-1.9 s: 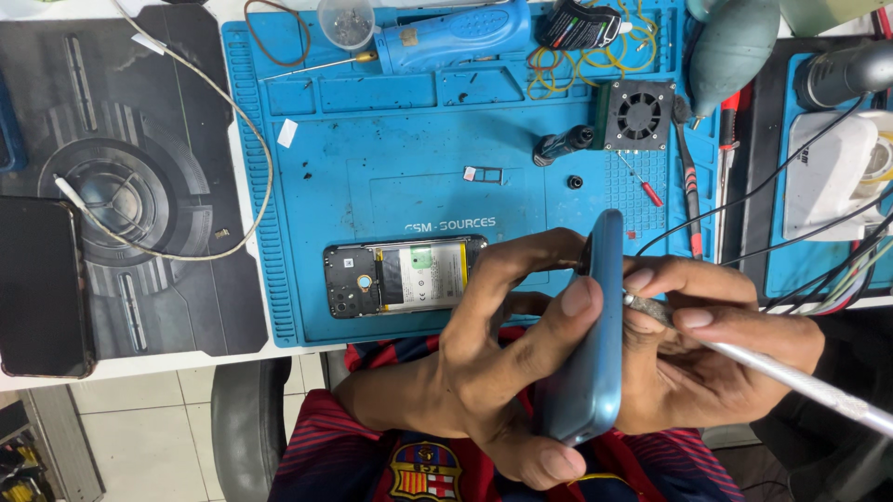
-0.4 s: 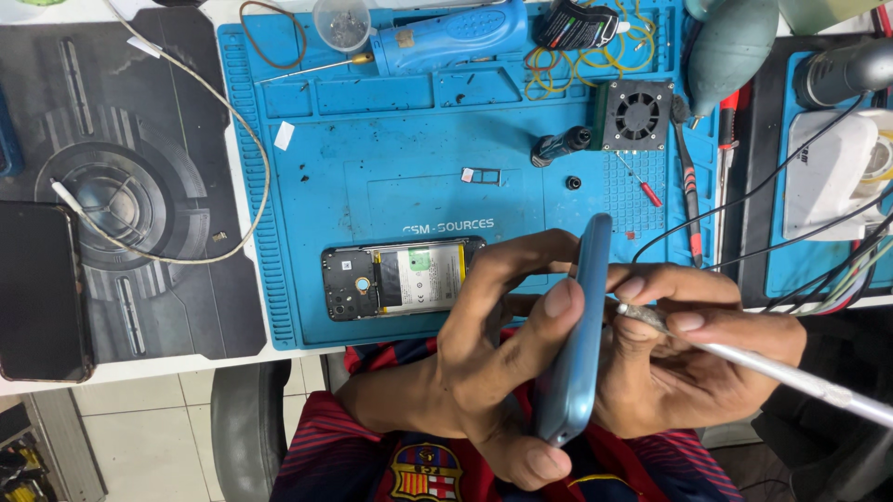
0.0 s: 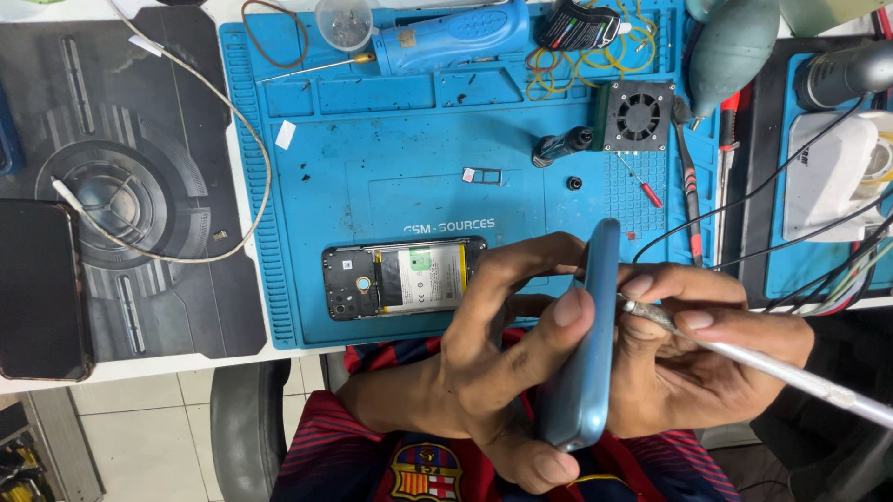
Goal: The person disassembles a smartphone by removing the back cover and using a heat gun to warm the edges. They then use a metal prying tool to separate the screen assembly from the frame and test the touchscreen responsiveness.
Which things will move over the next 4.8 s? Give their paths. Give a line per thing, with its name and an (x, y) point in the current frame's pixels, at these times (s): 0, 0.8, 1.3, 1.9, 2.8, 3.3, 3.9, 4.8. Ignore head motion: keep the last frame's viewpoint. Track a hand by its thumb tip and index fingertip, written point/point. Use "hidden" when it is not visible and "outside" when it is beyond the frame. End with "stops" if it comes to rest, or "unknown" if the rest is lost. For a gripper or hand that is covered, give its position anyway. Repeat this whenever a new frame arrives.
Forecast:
blue phone back cover: (586, 339) (585, 339) (586, 336) (581, 322) (574, 314) (572, 311) (573, 311) (580, 309)
left hand: (561, 475)/(586, 301) (558, 472)/(581, 302) (558, 466)/(578, 300) (560, 445)/(570, 285) (554, 432)/(563, 269) (558, 427)/(563, 264) stops
right hand: (637, 295)/(710, 313) (639, 294)/(710, 313) (636, 292)/(712, 313) (628, 290)/(701, 307) (626, 285)/(694, 299) (623, 282)/(685, 305) (628, 281)/(692, 302) (631, 279)/(697, 300)

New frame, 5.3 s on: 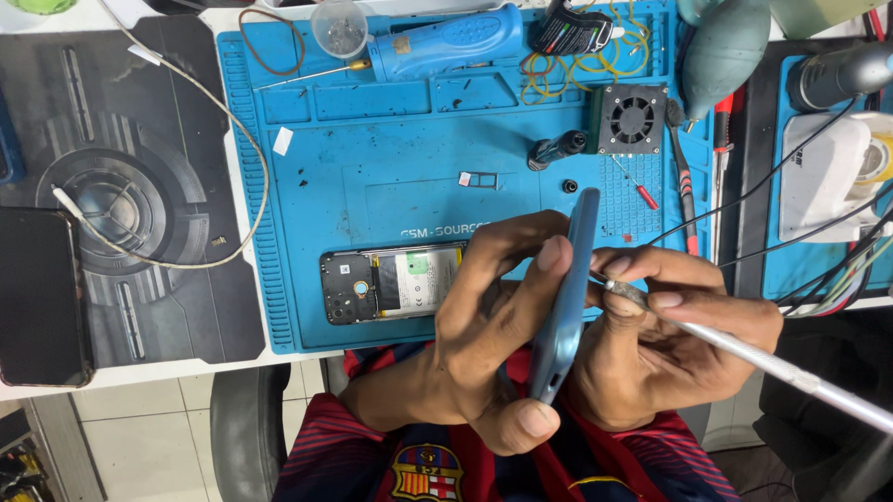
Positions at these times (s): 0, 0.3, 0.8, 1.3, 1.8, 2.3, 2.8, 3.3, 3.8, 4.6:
silver metal prying tool: (737, 349) (734, 351) (734, 348) (735, 351) (737, 354) (737, 361) (737, 361) (738, 362) (738, 362) (750, 373)
left hand: (546, 415)/(550, 253) (550, 415)/(555, 256) (547, 410)/(556, 252) (551, 412)/(560, 258) (550, 415)/(559, 256) (563, 419)/(569, 264) (561, 416)/(566, 260) (561, 415)/(570, 261) (562, 417)/(573, 263) (529, 426)/(563, 256)
right hand: (617, 277)/(685, 296) (617, 277)/(684, 296) (617, 274)/(683, 294) (619, 278)/(683, 299) (622, 276)/(687, 298) (618, 276)/(689, 301) (620, 279)/(690, 300) (623, 280)/(689, 302) (623, 280)/(691, 300) (649, 307)/(716, 324)

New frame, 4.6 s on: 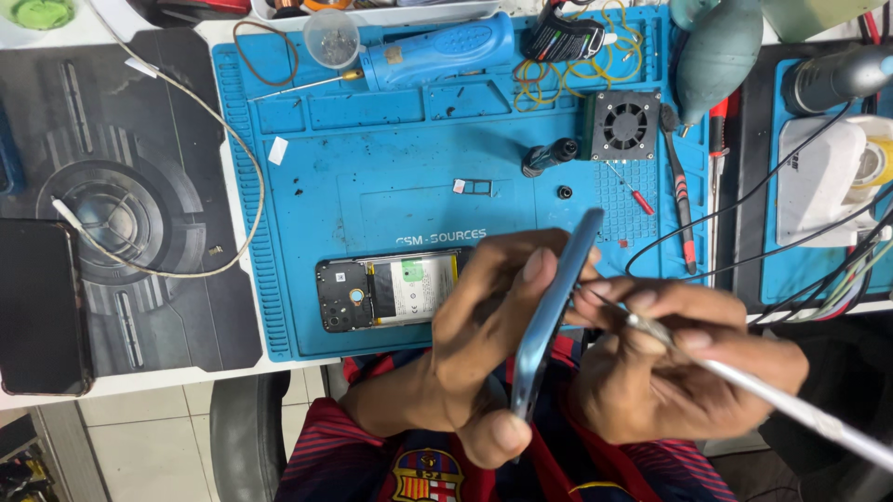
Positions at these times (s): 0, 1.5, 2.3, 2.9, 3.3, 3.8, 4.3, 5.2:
blue phone back cover: (553, 315) (580, 347) (576, 334) (578, 406) (539, 306) (567, 313) (575, 319) (580, 319)
silver metal prying tool: (739, 379) (725, 400) (729, 396) (687, 450) (729, 375) (702, 392) (706, 389) (719, 383)
left hand: (517, 434)/(548, 265) (548, 460)/(574, 307) (540, 451)/(566, 301) (524, 414)/(569, 322) (504, 375)/(522, 223) (542, 426)/(564, 257) (535, 429)/(566, 271) (544, 424)/(579, 265)
right hand: (638, 313)/(706, 330) (616, 320)/(698, 335) (620, 317)/(691, 335) (696, 437)/(689, 401) (612, 294)/(675, 311) (616, 313)/(673, 331) (613, 306)/(684, 337) (624, 298)/(685, 326)

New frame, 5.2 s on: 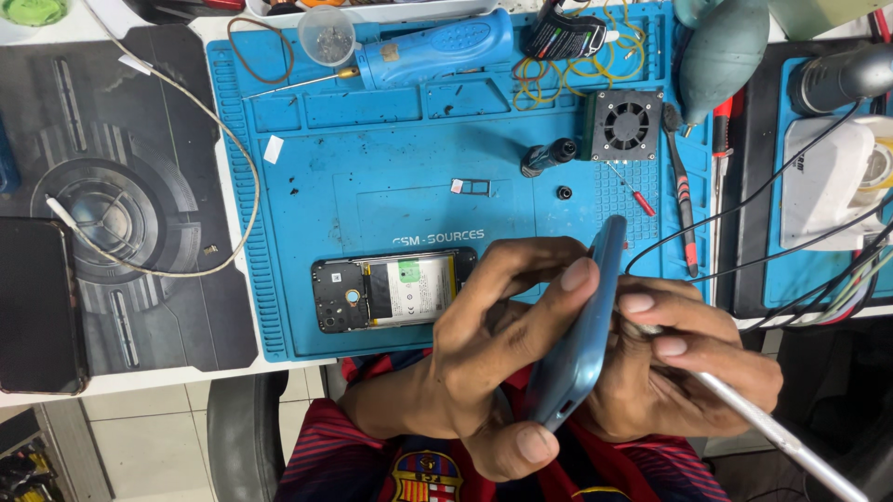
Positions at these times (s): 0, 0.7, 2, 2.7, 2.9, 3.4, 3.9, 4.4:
left hand: (543, 439)/(582, 274) (542, 435)/(584, 269) (555, 437)/(584, 280) (560, 439)/(591, 278) stops

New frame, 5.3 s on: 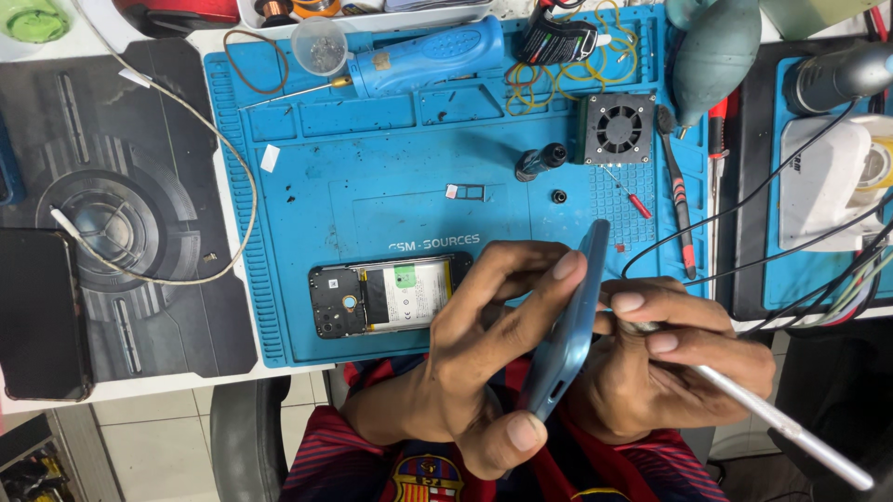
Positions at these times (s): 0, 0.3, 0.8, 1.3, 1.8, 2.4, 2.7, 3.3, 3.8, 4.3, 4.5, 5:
silver metal prying tool: (727, 388) (739, 374) (742, 366) (742, 368) (735, 369) (734, 370) (732, 370) (728, 369) (725, 372) stops
left hand: (539, 424)/(572, 266) (539, 421)/(567, 263) (546, 418)/(568, 264) (543, 417)/(566, 266) (539, 411)/(561, 260) stops
right hand: (632, 301)/(682, 330) (630, 299)/(686, 318) (628, 297)/(684, 310) (626, 301)/(683, 312) (623, 300)/(675, 312) (619, 298)/(671, 310) stops

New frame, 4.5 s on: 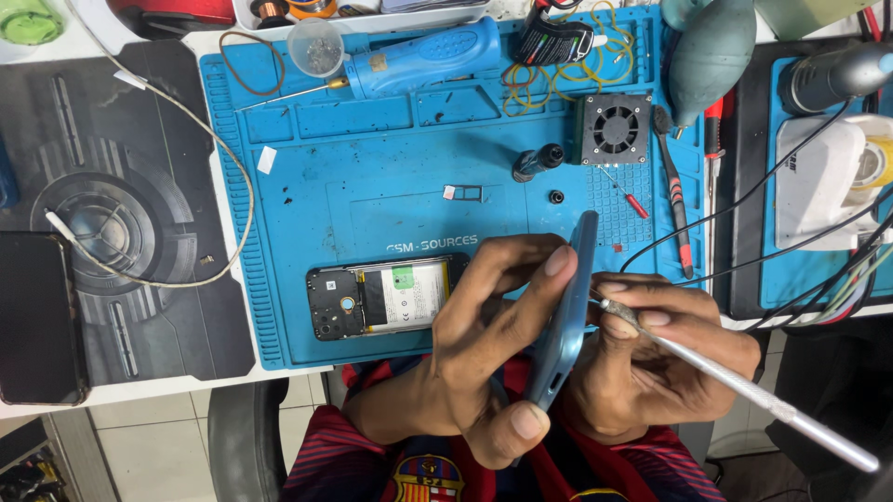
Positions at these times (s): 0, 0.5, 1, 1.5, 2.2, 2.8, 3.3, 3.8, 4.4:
blue phone back cover: (564, 321) (562, 320) (557, 318) (563, 319) (566, 317) (570, 317) (542, 358) (538, 377) (527, 357)
silver metal prying tool: (723, 374) (720, 374) (719, 374) (718, 373) (723, 377) (727, 380) (743, 429) (746, 449) (682, 447)
left hand: (535, 414)/(555, 263) (536, 410)/(555, 261) (533, 407)/(552, 258) (533, 411)/(557, 259) (538, 409)/(562, 263) (540, 405)/(564, 256) (469, 426)/(538, 278) (459, 451)/(535, 308) (447, 417)/(533, 261)
right hand: (617, 298)/(669, 313) (617, 299)/(668, 312) (613, 301)/(662, 311) (616, 299)/(666, 313) (618, 300)/(667, 316) (621, 300)/(671, 313) (667, 384)/(725, 380) (686, 409)/(740, 411) (651, 394)/(694, 380)

